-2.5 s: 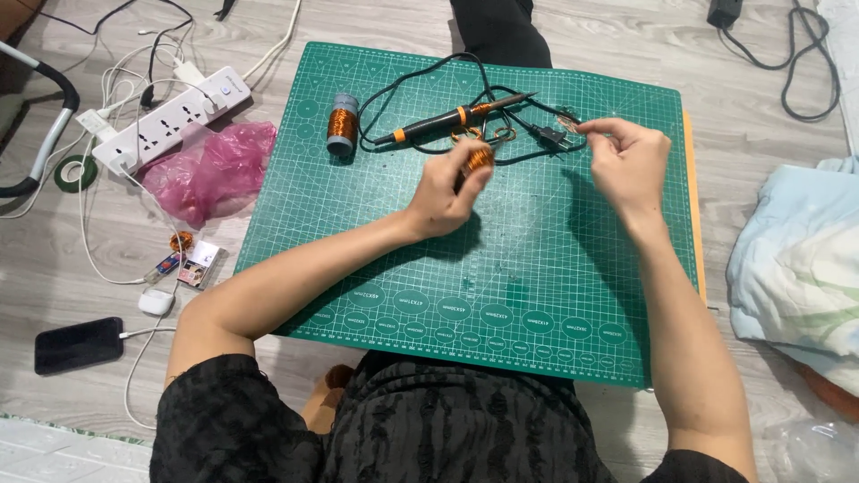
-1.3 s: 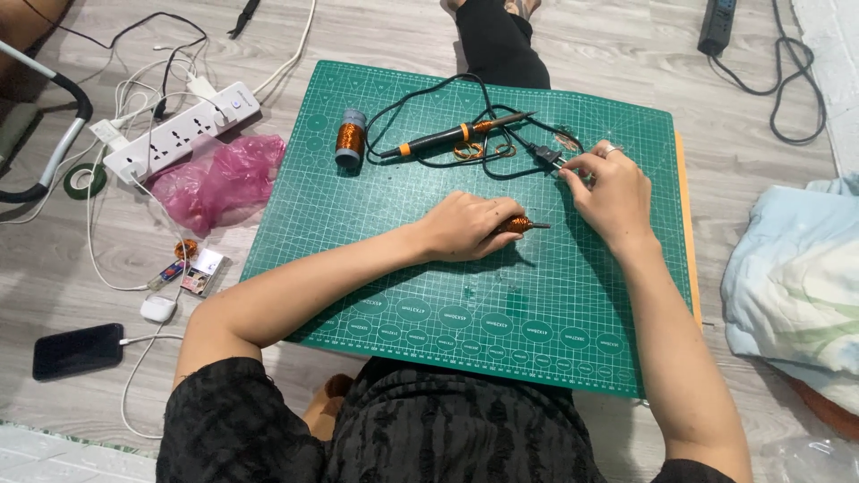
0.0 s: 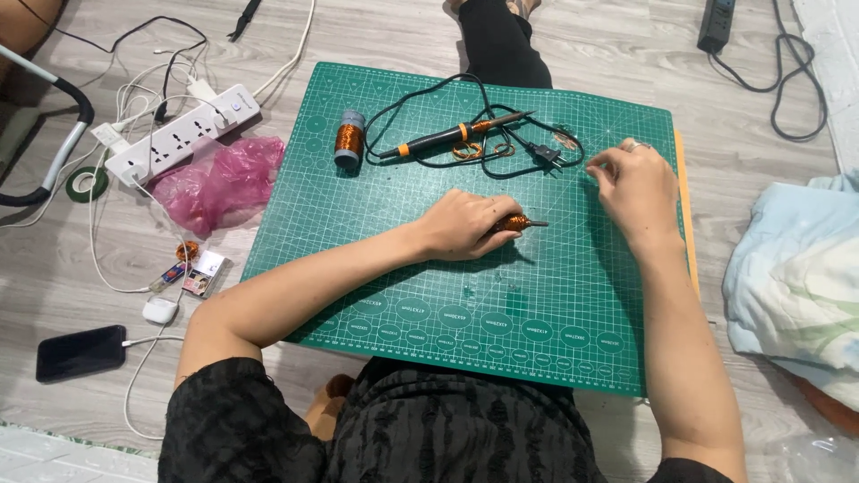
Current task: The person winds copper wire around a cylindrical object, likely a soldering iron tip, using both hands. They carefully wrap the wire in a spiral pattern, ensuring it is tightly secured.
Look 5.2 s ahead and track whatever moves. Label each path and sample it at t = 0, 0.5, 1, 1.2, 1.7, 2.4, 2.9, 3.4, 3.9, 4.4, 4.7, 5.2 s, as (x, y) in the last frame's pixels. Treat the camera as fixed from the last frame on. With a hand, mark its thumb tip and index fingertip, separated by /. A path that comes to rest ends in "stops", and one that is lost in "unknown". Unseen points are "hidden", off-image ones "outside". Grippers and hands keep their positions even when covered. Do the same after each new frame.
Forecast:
dark-handled tool wound with copper wire: (510, 223) (512, 219) (508, 212) (510, 214) (513, 230) (505, 209) (507, 186) (517, 226) (503, 211) (507, 191) (518, 213) (502, 209)
left hand: (518, 232)/(517, 215) (518, 228)/(517, 210) (513, 219)/(515, 202) (514, 222)/(517, 205) (515, 238)/(521, 218) (510, 221)/(515, 199) (509, 202)/(505, 182) (519, 242)/(517, 222) (511, 224)/(517, 200) (511, 206)/(508, 188) (516, 224)/(515, 209) (511, 221)/(519, 184)
right hand: (597, 168)/(597, 169) (592, 177)/(559, 148) (533, 217)/(528, 218) (536, 220)/(527, 218) (530, 197)/(537, 198) (520, 199)/(532, 205) (530, 200)/(528, 205) (534, 191)/(542, 190) (522, 202)/(531, 204) (543, 206)/(531, 208) (546, 205)/(540, 202) (523, 199)/(530, 202)

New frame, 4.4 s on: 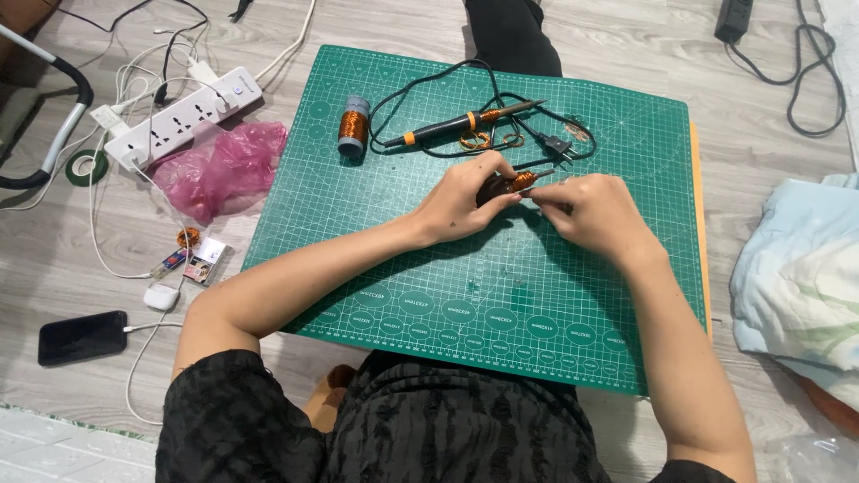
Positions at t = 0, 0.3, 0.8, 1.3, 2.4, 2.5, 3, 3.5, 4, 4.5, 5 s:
dark-handled tool wound with copper wire: (514, 182) (524, 205) (508, 200) (510, 176) (518, 216) (517, 217) (519, 203) (500, 161) (505, 168) (518, 220) (506, 191)
left hand: (518, 197)/(515, 179) (522, 216)/(522, 201) (516, 213)/(526, 175) (511, 190)/(513, 158) (521, 229)/(536, 191) (521, 232)/(532, 199) (520, 216)/(519, 197) (508, 172)/(503, 149) (514, 180)/(515, 156) (522, 232)/(526, 210) (515, 203)/(521, 184)
right hand: (550, 198)/(538, 200) (553, 197)/(547, 194) (530, 190)/(537, 194) (534, 188)/(521, 190) (549, 171)/(545, 180) (548, 174)/(538, 181) (546, 176)/(535, 184) (549, 183)/(532, 185) (561, 195)/(532, 191) (541, 192)/(544, 189) (537, 189)/(529, 193)

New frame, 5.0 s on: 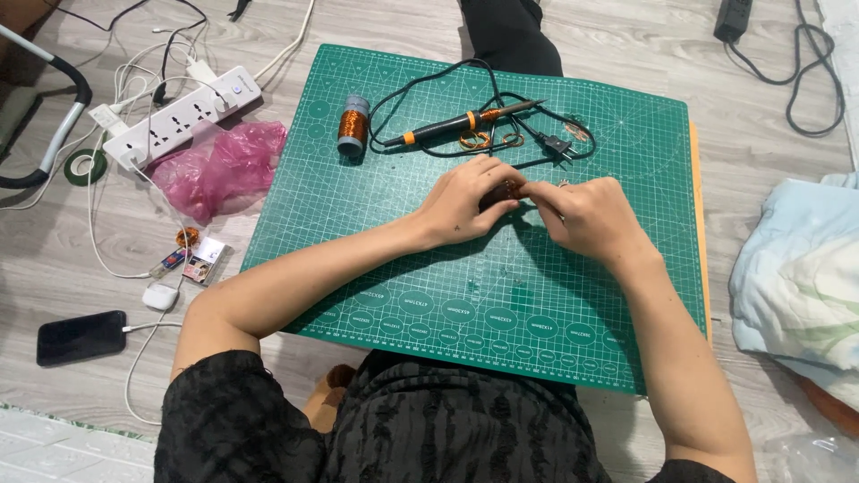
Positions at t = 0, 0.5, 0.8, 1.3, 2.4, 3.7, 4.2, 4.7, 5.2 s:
dark-handled tool wound with copper wire: (506, 190) (506, 174) (516, 183) (520, 218) (518, 202) (513, 201) (513, 199) (507, 172) (512, 177)
left hand: (515, 202)/(521, 183) (512, 184)/(515, 164) (518, 195)/(526, 173) (519, 227)/(535, 185) (518, 215)/(528, 190) (515, 212)/(522, 193) (516, 211)/(521, 193) (516, 185)/(520, 169) (518, 188)/(527, 168)
right hand: (537, 188)/(529, 192) (545, 189)/(525, 190) (550, 197)/(534, 191) (547, 173)/(554, 178) (554, 199)/(541, 192) (538, 187)/(532, 189) (539, 186)/(533, 188) (550, 185)/(533, 191) (555, 193)/(530, 195)

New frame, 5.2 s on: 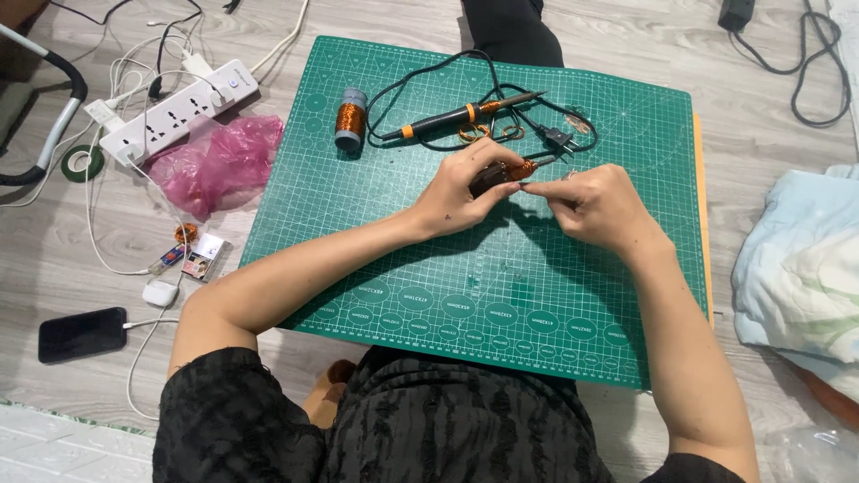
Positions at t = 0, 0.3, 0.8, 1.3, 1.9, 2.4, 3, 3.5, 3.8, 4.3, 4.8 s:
dark-handled tool wound with copper wire: (511, 172) (518, 185) (519, 215) (518, 208) (513, 178) (517, 182) (513, 193) (523, 203) (522, 219) (513, 172) (522, 220)
left hand: (518, 183)/(527, 163) (518, 196)/(527, 181) (522, 227)/(528, 209) (515, 221)/(523, 193) (515, 192)/(516, 170) (518, 198)/(524, 174) (518, 206)/(527, 166) (521, 211)/(535, 189) (518, 227)/(530, 205) (513, 188)/(517, 147) (516, 233)/(542, 194)
right hand: (556, 188)/(530, 190) (551, 195)/(526, 194) (548, 196)/(541, 189) (537, 182)/(537, 184) (534, 182)/(530, 186) (561, 194)/(549, 196) (531, 192)/(536, 192) (555, 183)/(547, 184) (545, 175)/(549, 180) (540, 191)/(535, 196) (547, 173)/(549, 179)

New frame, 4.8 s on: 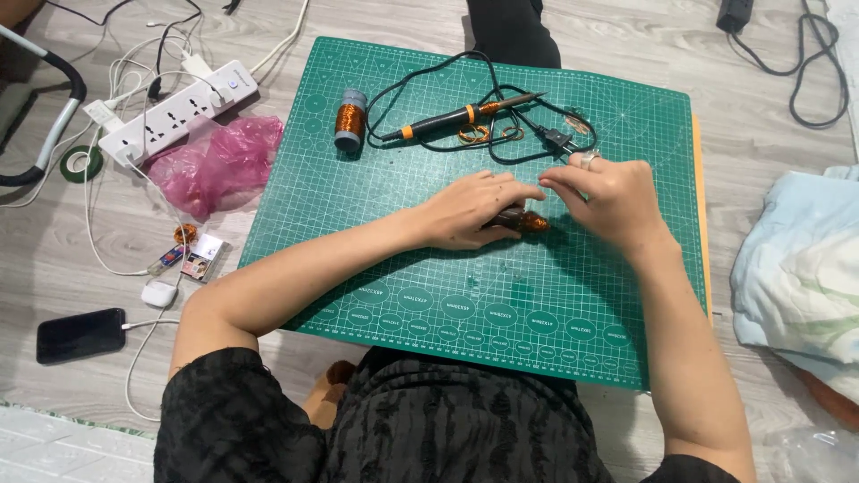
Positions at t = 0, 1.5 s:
dark-handled tool wound with copper wire: (523, 220) (509, 168)
left hand: (517, 233)/(543, 194) (509, 182)/(504, 140)
right hand: (548, 172)/(550, 179) (562, 189)/(537, 183)

